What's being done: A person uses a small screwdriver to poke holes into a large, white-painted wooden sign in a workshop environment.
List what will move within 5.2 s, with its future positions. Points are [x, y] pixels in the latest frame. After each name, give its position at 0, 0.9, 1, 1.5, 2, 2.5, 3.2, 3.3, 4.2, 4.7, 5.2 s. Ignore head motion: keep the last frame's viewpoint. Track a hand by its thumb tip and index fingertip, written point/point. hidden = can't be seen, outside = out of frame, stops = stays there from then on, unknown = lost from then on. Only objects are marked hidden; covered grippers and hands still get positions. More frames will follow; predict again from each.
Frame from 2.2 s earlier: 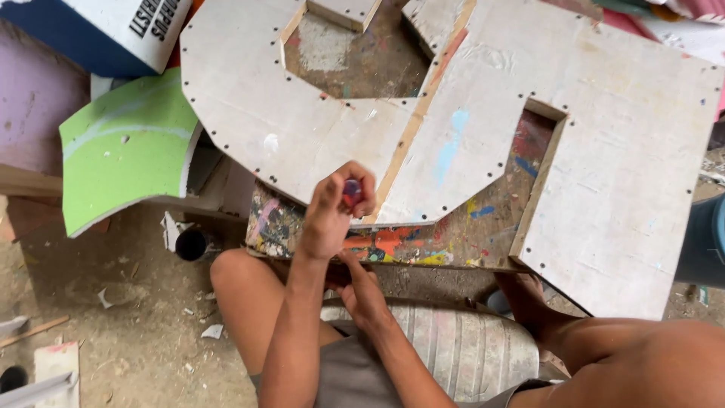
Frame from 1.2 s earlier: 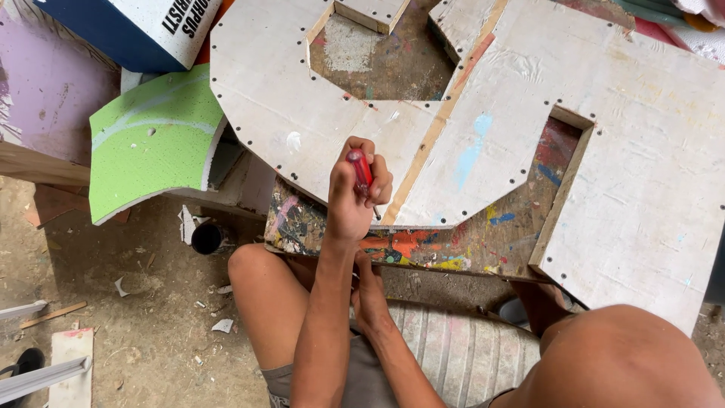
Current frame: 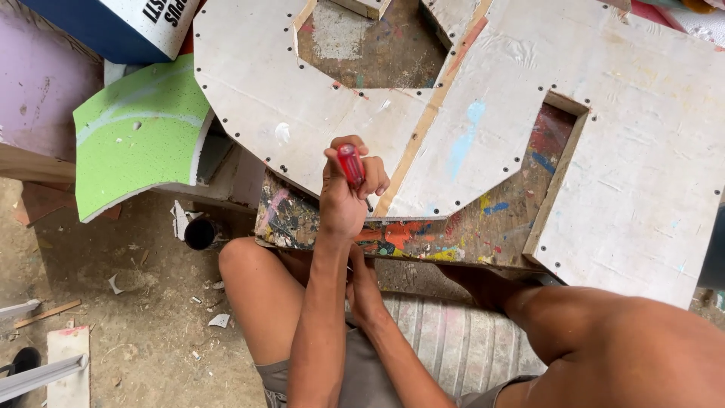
small red-handled screwdriver: [353, 171] [364, 169] [365, 169] [374, 169] [371, 172] [365, 153] [383, 170] [378, 157] [371, 171] [382, 169] [376, 174]
left hand: [324, 154]/[367, 155] [341, 154]/[378, 164] [341, 148]/[382, 172] [351, 153]/[386, 163] [349, 150]/[387, 175] [352, 159]/[374, 191] [371, 168]/[397, 194] [364, 156]/[400, 173] [370, 178]/[382, 161] [377, 181]/[381, 156] [366, 175]/[382, 160]
right hand: [351, 246]/[345, 249] [354, 246]/[360, 250] [356, 245]/[362, 249] [374, 238]/[374, 247] [360, 239]/[354, 251] [351, 241]/[353, 274] [400, 160]/[370, 141] [406, 145]/[393, 150] [371, 144]/[435, 161] [381, 140]/[450, 158] [368, 158]/[435, 166]

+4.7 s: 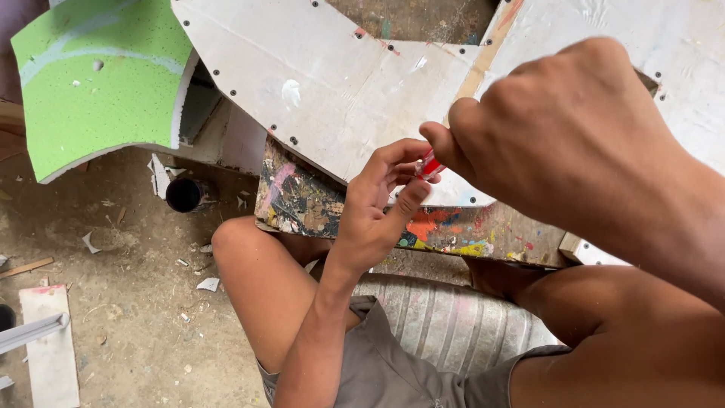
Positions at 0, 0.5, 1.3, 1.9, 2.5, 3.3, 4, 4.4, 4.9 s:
small red-handled screwdriver: [429, 168] [424, 176] [428, 170] [444, 162] [431, 154] [414, 162] [418, 168] [432, 162] [427, 172]
left hand: [425, 185]/[427, 148] [414, 178]/[430, 156] [423, 184]/[422, 157] [418, 183]/[433, 170] [417, 183]/[427, 156] [399, 174]/[429, 161] [397, 172]/[431, 188] [410, 182]/[437, 173] [408, 183]/[444, 196]
right hand: [430, 128]/[523, 162] [415, 154]/[508, 175] [405, 153]/[483, 165] [403, 159]/[484, 171] [411, 175]/[460, 156] [425, 176]/[454, 157] [430, 180]/[447, 143] [413, 169]/[474, 160] [428, 179]/[483, 175]

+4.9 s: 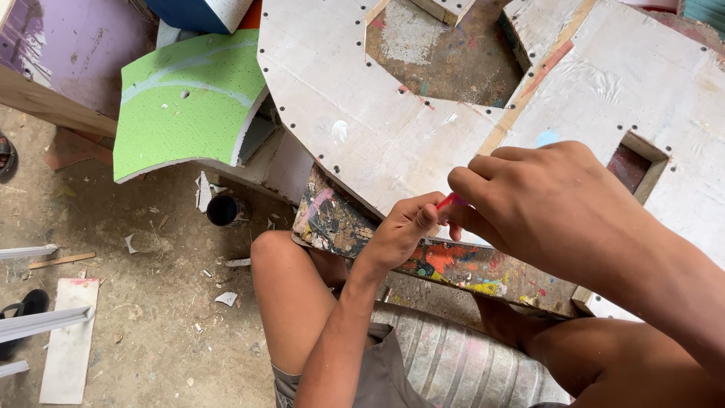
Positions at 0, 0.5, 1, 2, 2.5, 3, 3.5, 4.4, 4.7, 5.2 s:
small red-handled screwdriver: [449, 203] [452, 200] [451, 211] [443, 198] [446, 203] [445, 204] [451, 206] [437, 214] [441, 213] [454, 207]
left hand: [432, 209]/[461, 227] [441, 217]/[455, 200] [453, 224]/[453, 214] [428, 194]/[458, 202] [435, 206]/[452, 195] [439, 216]/[453, 197] [451, 225]/[456, 200] [429, 209]/[449, 216] [432, 216]/[443, 210] [429, 212]/[446, 205]
right hand: [448, 208]/[496, 209] [442, 213]/[489, 203] [438, 193]/[494, 230] [466, 189]/[476, 200] [458, 201]/[492, 205] [454, 215]/[485, 209] [445, 191]/[506, 222] [439, 208]/[476, 206] [431, 218]/[479, 210] [434, 197]/[494, 218]

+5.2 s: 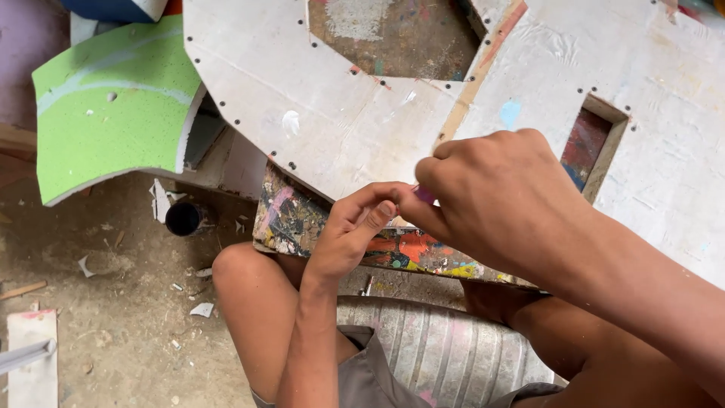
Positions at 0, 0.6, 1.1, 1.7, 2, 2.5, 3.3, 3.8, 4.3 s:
small red-handled screwdriver: [419, 197] [408, 195] [414, 192] [420, 189] [421, 186] [421, 186] [422, 212] [414, 210] [407, 208]
left hand: [393, 205]/[412, 194] [393, 202]/[409, 186] [400, 209]/[410, 191] [397, 205]/[414, 196] [402, 208]/[416, 208] [428, 203]/[420, 161] [427, 198]/[413, 220] [437, 170]/[422, 208] [422, 183]/[426, 210]
right hand: [395, 189]/[462, 205] [416, 186]/[455, 189] [413, 204]/[457, 185] [406, 190]/[458, 196] [399, 180]/[464, 204] [402, 172]/[461, 195] [414, 176]/[483, 191] [434, 149]/[506, 175] [448, 142]/[518, 170]

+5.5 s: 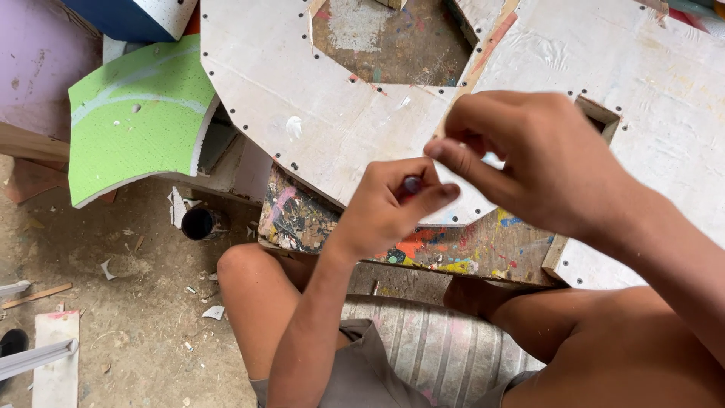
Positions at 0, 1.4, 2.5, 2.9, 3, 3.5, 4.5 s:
small red-handled screwdriver: [409, 188] [377, 176] hidden hidden [392, 189] hidden hidden
left hand: [453, 190]/[428, 201] [375, 214]/[399, 200] [387, 198]/[391, 180] [380, 205]/[390, 176] [360, 200]/[378, 141] [408, 184]/[430, 119] [425, 181]/[448, 189]
right hand: [435, 149]/[465, 155] [325, 190]/[335, 212] [389, 135]/[394, 187] [405, 168]/[432, 202] [419, 161]/[441, 192] [394, 151]/[407, 194] [448, 158]/[422, 187]

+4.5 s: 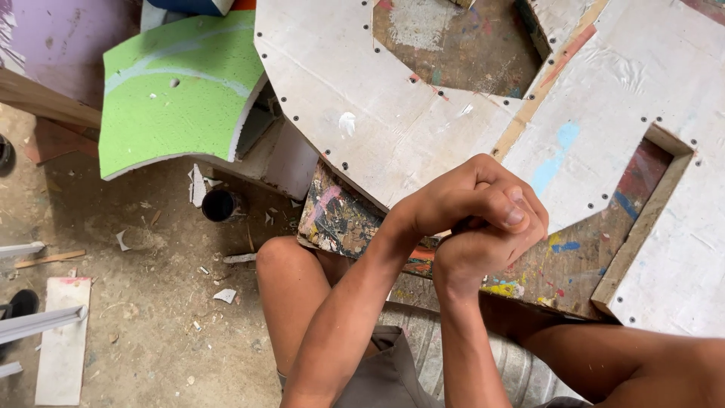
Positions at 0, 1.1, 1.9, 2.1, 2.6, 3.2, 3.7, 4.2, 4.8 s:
small red-handled screwdriver: hidden [437, 212] [440, 230] [435, 224] [435, 182] [446, 197] [437, 206] [448, 203] [414, 189]
left hand: [523, 218]/[542, 226] [394, 154]/[399, 162] [406, 174]/[413, 175] [409, 173]/[416, 175] [425, 203]/[443, 201] [423, 213]/[446, 202] [418, 203]/[451, 202] [432, 198]/[448, 228] [441, 202]/[440, 208]
right hand: [523, 184]/[487, 210] [467, 180]/[472, 218] [457, 222]/[467, 253] [446, 196]/[453, 231] [440, 179]/[432, 150] [444, 201]/[469, 180] [432, 209]/[459, 191] [441, 201]/[462, 183] [409, 211]/[410, 171]

